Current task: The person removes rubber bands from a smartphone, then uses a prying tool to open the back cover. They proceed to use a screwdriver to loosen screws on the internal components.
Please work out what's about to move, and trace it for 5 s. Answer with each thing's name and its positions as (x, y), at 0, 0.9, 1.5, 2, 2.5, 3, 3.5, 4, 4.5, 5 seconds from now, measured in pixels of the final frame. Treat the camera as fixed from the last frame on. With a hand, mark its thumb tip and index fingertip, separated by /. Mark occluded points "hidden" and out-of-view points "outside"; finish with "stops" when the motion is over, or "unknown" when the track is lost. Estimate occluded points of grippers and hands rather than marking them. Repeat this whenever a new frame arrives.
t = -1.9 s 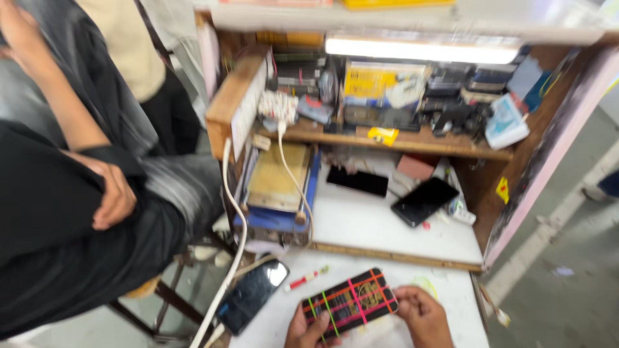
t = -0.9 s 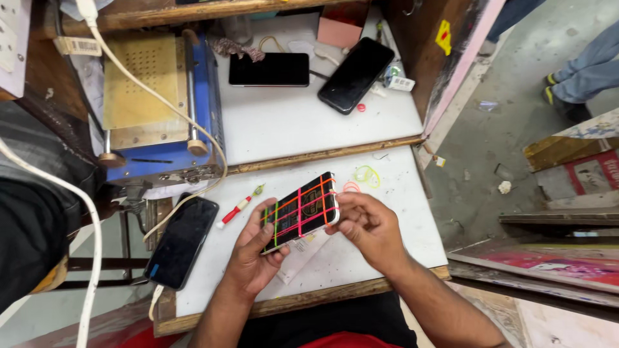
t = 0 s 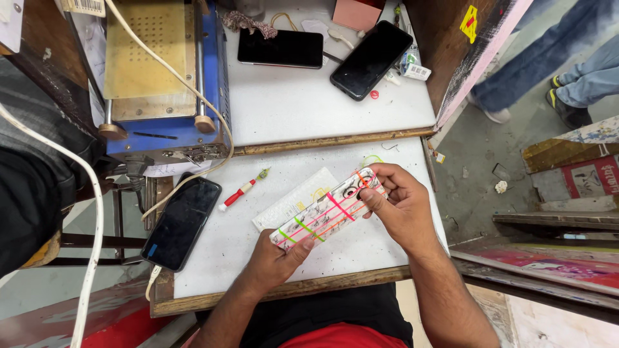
smartphone wrapped in rubber bands: (327, 210) (285, 212) (309, 191) (320, 193) (326, 197) (330, 197) (330, 200) (331, 200) (331, 203) (331, 207)
left hand: (311, 240)/(315, 228) (288, 213)/(288, 202) unknown
right hand: (364, 192)/(365, 172) (307, 214)/(306, 203) (304, 189)/(307, 167) (333, 188)/(325, 179) (342, 191)/(331, 183) (346, 193)/(341, 176) (348, 191)/(340, 180) (350, 192)/(343, 182) (357, 192)/(346, 185) (360, 194)/(348, 186)

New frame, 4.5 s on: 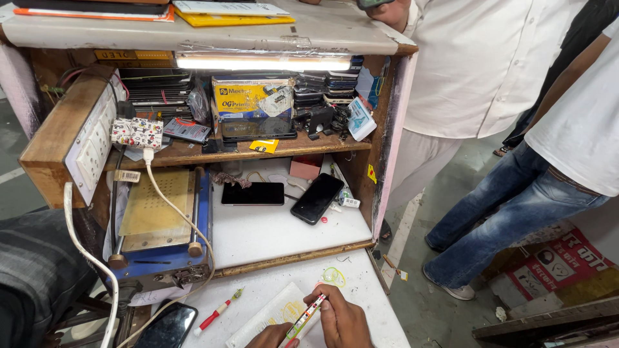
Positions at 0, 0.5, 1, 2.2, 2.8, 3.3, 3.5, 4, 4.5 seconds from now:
smartphone wrapped in rubber bands: (304, 320) (304, 324) (294, 323) (299, 307) (294, 319) (290, 315) (287, 314) (288, 314) (288, 320)
left hand: (309, 329)/(299, 311) (310, 333)/(304, 314) (295, 318)/(289, 295) (264, 303)/(253, 280) (265, 317)/(263, 311) (261, 313)/(262, 310) (260, 317)/(261, 308) (262, 322)/(259, 312) (259, 342)/(262, 330)
right hand: (327, 300)/(316, 294) (329, 301)/(317, 295) (319, 307)/(306, 303) (344, 299)/(328, 283) (330, 305)/(320, 294) (338, 299)/(333, 289) (337, 295)/(330, 286) (328, 301)/(323, 285) (345, 297)/(338, 280)

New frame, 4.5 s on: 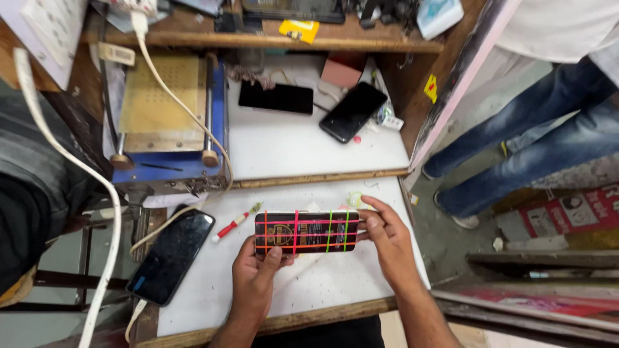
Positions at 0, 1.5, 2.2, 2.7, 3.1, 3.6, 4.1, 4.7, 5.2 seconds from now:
smartphone wrapped in rubber bands: (307, 232) (299, 244) (329, 243) (335, 244) (325, 240) (324, 232) (319, 232) (301, 235) (312, 239)
left hand: (277, 249)/(279, 237) (283, 252)/(278, 231) (295, 263)/(292, 236) (295, 261)/(301, 245) (283, 256)/(283, 246) (276, 241)/(267, 211) (270, 235)/(263, 210) (318, 253)/(284, 205) (333, 263)/(294, 206)
right hand: (370, 219)/(364, 200) (333, 242)/(330, 238) (355, 239)/(359, 219) (361, 242)/(368, 231) (357, 250)/(364, 254) (352, 248)/(364, 242) (350, 250)/(352, 234) (349, 253)/(326, 241) (333, 249)/(328, 242)

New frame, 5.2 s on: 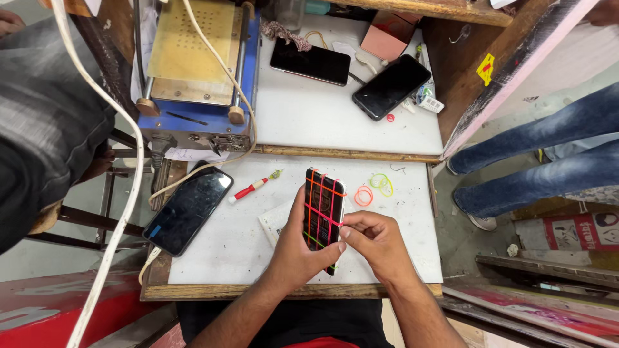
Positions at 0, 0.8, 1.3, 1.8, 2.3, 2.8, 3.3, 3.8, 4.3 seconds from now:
smartphone wrapped in rubber bands: (323, 218) (350, 205) (341, 206) (344, 216) (341, 215) (337, 213) (328, 209) (337, 157) (307, 77)
left hand: (341, 245)/(310, 183) (313, 250)/(295, 193) (299, 247)/(296, 205) (300, 256)/(297, 213) (298, 258)/(292, 215) (297, 254)/(292, 214) (296, 248)/(291, 212) (294, 236)/(284, 204) (293, 226)/(290, 203)
right hand: (343, 231)/(338, 224) (387, 211)/(370, 193) (372, 225)/(403, 173) (367, 237)/(401, 187) (367, 235)/(396, 186) (364, 231)/(390, 183) (356, 220)/(375, 181) (351, 157)/(348, 139) (309, 59)/(305, 55)

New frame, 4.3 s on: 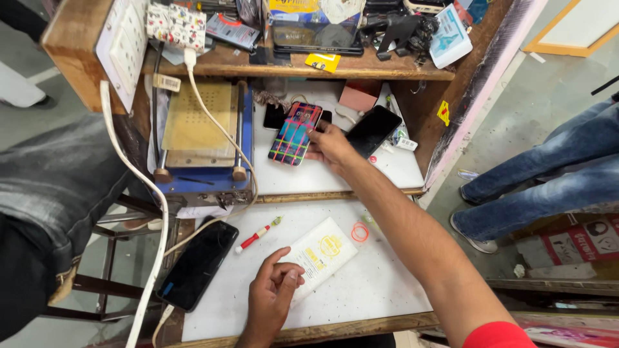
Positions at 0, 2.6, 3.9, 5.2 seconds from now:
smartphone wrapped in rubber bands: (295, 133) (290, 139) (281, 144) (281, 144)
white packaging sleeve with yellow print: (315, 257) (315, 257) (294, 190) (314, 139)
black smartphone with rectangular camera module: hidden hidden (331, 280) (335, 251)
left hand: (296, 272)/(291, 249) (314, 45)/(314, 19) (286, 217)/(277, 200) (214, 227)/(202, 217)
right hand: (296, 119)/(292, 115) (279, 127)/(289, 100) (346, 298)/(310, 279) (363, 212)/(325, 212)

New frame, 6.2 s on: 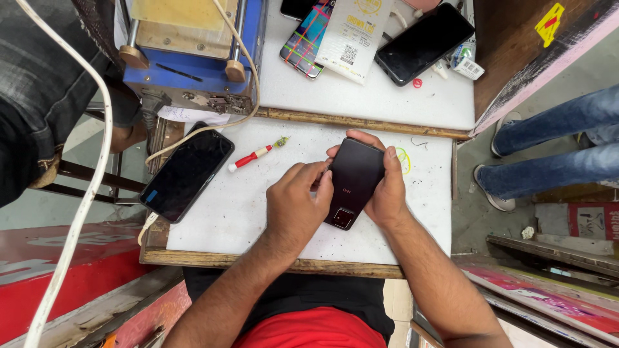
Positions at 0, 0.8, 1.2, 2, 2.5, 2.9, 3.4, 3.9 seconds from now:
thin metal prying tool: (326, 168) hidden hidden (336, 167) (335, 162) (335, 157) stops
left hand: (329, 175)/(327, 163) (332, 173)/(330, 165) (334, 174)/(331, 164) (335, 172)/(331, 168) (338, 167)/(334, 163) (336, 161)/(332, 161) stops

